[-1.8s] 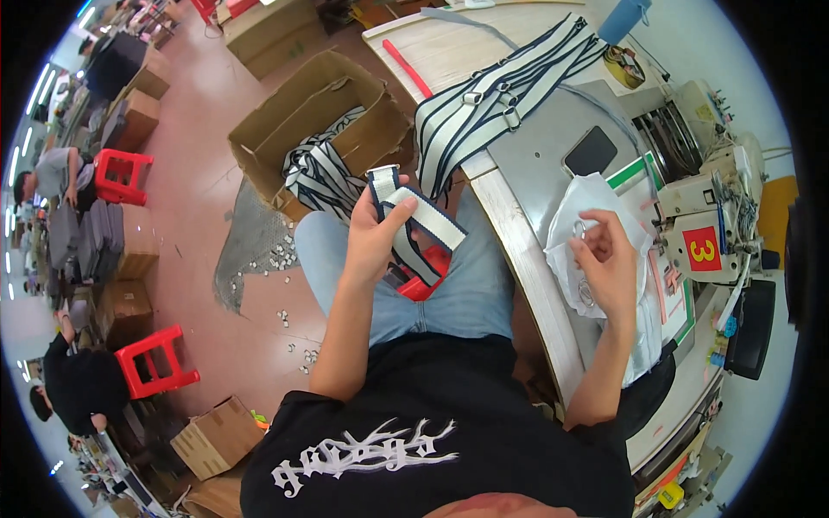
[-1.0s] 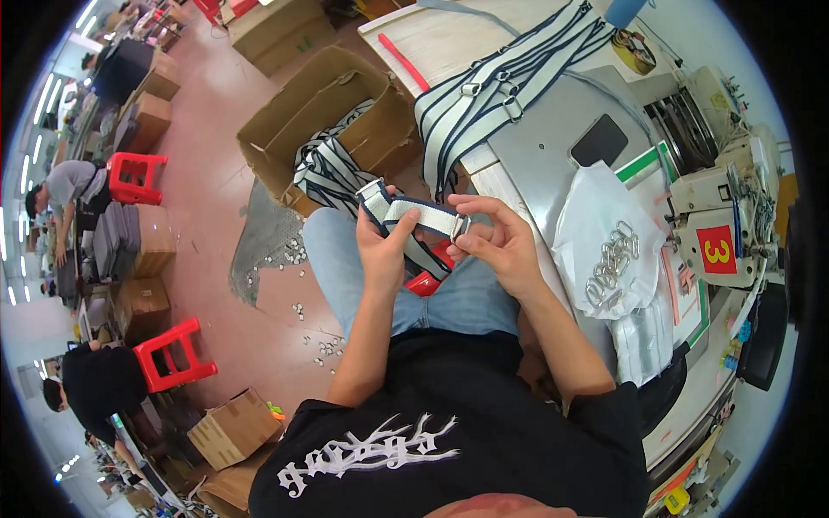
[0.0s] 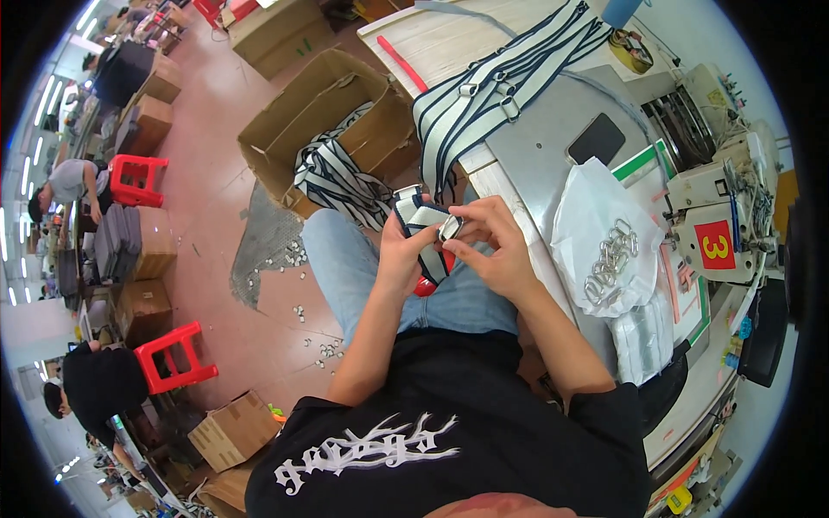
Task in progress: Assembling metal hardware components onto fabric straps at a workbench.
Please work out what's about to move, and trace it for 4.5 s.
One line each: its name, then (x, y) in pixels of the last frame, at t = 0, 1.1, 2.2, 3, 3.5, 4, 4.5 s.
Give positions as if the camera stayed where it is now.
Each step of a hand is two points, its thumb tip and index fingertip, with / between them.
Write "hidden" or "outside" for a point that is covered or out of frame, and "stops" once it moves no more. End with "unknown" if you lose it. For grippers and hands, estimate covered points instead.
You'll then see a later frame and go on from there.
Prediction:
white and navy fabric strap with slider buckle: (422, 223) (417, 250) (403, 213) (413, 201) (414, 201) (413, 205) (408, 213)
rectangular metal ring: (449, 229) (438, 268) (424, 251) (421, 232) (423, 236) hidden hidden
left hand: (437, 223)/(425, 199) (410, 212)/(414, 196) (388, 200)/(392, 182) (399, 206)/(397, 203) (405, 204)/(399, 194) (402, 208)/(398, 194) (412, 228)/(404, 207)
right hand: (451, 245)/(453, 211) (460, 250)/(457, 238) (403, 191)/(406, 187) (420, 184)/(427, 183) (421, 191)/(425, 188) (416, 212)/(407, 194) (419, 201)/(413, 190)

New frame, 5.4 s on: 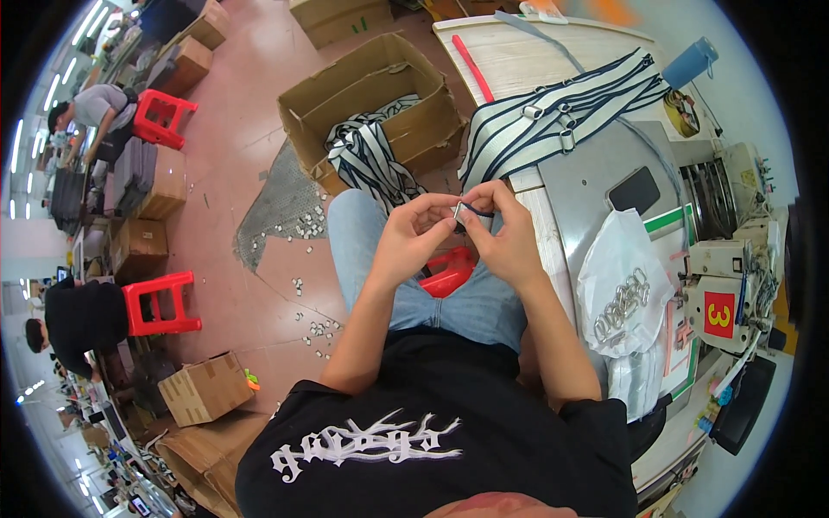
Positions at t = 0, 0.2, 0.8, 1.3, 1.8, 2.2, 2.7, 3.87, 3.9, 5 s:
white and navy fabric strap with slider buckle: (465, 212) (467, 216) (464, 221) (439, 217) (390, 190) (325, 210) (396, 241) (353, 215) (349, 214) (566, 104)
left hand: (455, 225)/(459, 203) (455, 224)/(459, 207) (445, 220)/(438, 211) (432, 209)/(455, 191) (322, 141)/(359, 133) (197, 166)/(216, 150) (322, 223)/(324, 205) (211, 212)/(220, 217) (215, 214)/(224, 219) (450, 192)/(451, 169)
right hand: (467, 214)/(470, 199) (459, 220)/(462, 207) (450, 231)/(455, 203) (443, 236)/(464, 205) (436, 236)/(449, 211) (425, 261)/(439, 235) (417, 274)/(427, 244) (499, 209)/(498, 202) (506, 203)/(506, 192) (694, 53)/(692, 59)

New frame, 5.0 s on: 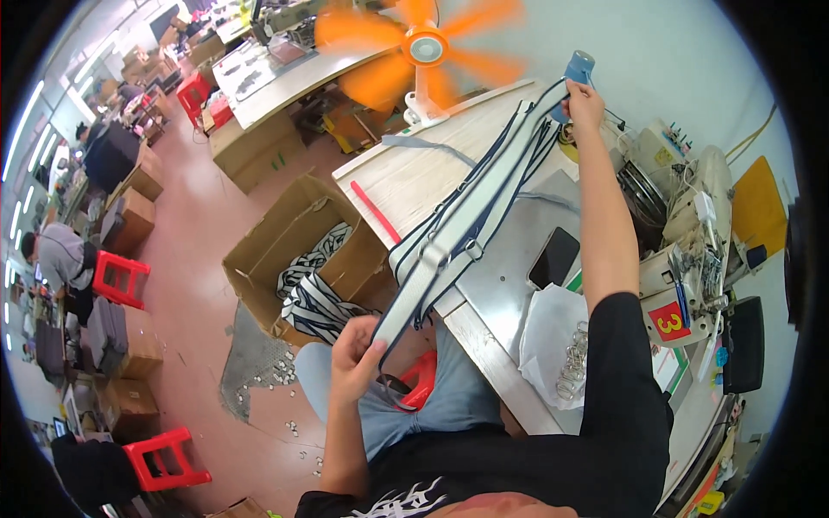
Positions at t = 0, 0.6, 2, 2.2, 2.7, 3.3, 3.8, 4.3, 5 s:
white and navy fabric strap with slider buckle: hidden hidden (327, 302) (330, 305) (345, 351) (327, 384) (376, 391) (399, 403) (401, 388)
left hand: (384, 342)/(380, 322) (403, 325)/(406, 306) (326, 297)/(330, 287) (326, 302)/(329, 294) (358, 388)/(362, 380) (216, 337)/(207, 325) (390, 399)/(408, 386) (385, 385)/(393, 365) (390, 370)/(388, 344)
right hand: (567, 79)/(567, 84) (515, 173)/(515, 168) (467, 367)/(468, 364) (460, 370)/(461, 367) (379, 416)/(375, 397) (402, 417)/(404, 408) (411, 429)/(415, 411) (461, 433)/(461, 412) (415, 427)/(408, 410)

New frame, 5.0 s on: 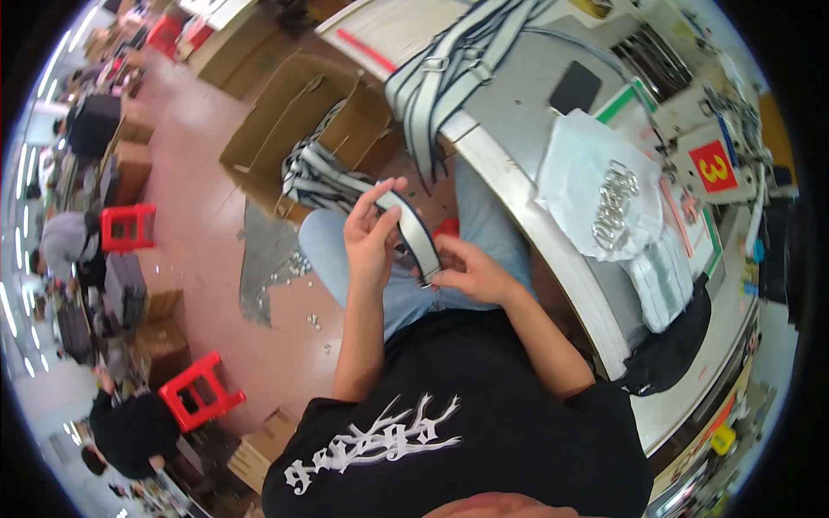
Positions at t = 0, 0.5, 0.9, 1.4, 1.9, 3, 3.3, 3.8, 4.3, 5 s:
white and navy fabric strap with slider buckle: (412, 233) (412, 229) (410, 233) (343, 238) (308, 259) (328, 184) (286, 201) (295, 218) (357, 190) (375, 226)
left hand: (396, 211)/(392, 181) (385, 237)/(381, 207) (427, 238)/(437, 223) (276, 191)/(299, 180) (191, 187)/(203, 175) (263, 144)/(297, 125) (156, 147)/(172, 129) (225, 135)/(253, 126) (336, 165)/(367, 152) (368, 154)/(381, 156)
right hand: (432, 282)/(422, 262) (442, 243)/(433, 221) (436, 210)/(433, 202) (387, 279)/(386, 279) (473, 354)/(454, 362) (385, 220)/(384, 216) (440, 282)/(436, 282) (413, 273)/(395, 266) (357, 179)/(365, 163) (418, 259)/(398, 240)

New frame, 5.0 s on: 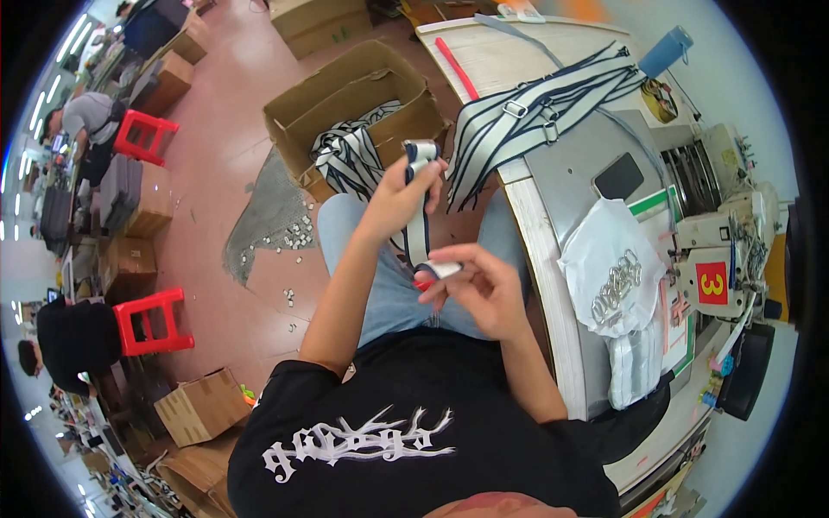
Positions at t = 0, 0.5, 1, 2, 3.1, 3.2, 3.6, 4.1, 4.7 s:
white and navy fabric strap with slider buckle: (417, 231) (435, 241) (450, 256) (458, 244) (459, 252) (457, 247) (438, 261) (440, 213) (450, 219)
rectangular metal ring: hidden hidden (617, 269) (476, 251) (484, 262) (487, 263) (467, 295) (456, 252) (452, 250)
left hand: (434, 163)/(442, 170) (447, 231)/(441, 217) (460, 255)/(458, 241) (477, 265)/(471, 242) (472, 277)/(468, 264) (469, 262)/(469, 254) (433, 209)/(456, 208) (429, 207)/(441, 189) (438, 215)/(436, 190)
right hand: (450, 276)/(438, 252) (513, 230)/(515, 226) (614, 276)/(621, 266) (488, 265)/(484, 253) (509, 249)/(507, 238) (519, 247)/(517, 237) (481, 269)/(478, 264) (451, 206)/(449, 216) (457, 209)/(458, 221)

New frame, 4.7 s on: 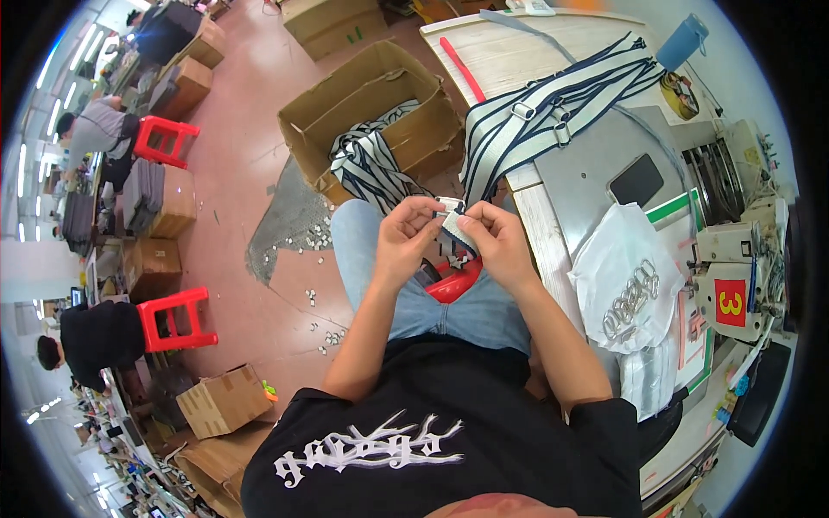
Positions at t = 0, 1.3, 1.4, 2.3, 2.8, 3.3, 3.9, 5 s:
white and navy fabric strap with slider buckle: (455, 228) (454, 227) (454, 227) (451, 229) (447, 241) (462, 230) (436, 218) (349, 214)
left hand: (443, 224)/(441, 198) (441, 225)/(438, 223) (442, 227)/(440, 224) (431, 214)/(438, 203) (439, 236)/(442, 229) (449, 235)/(449, 225) (400, 209)/(394, 201) (232, 171)/(244, 165)
right hand: (461, 219)/(463, 230) (461, 220)/(472, 210) (463, 220)/(473, 210) (461, 224)/(457, 216) (453, 240)/(451, 231) (458, 225)/(465, 221) (455, 243)/(460, 210) (432, 264)/(439, 235)

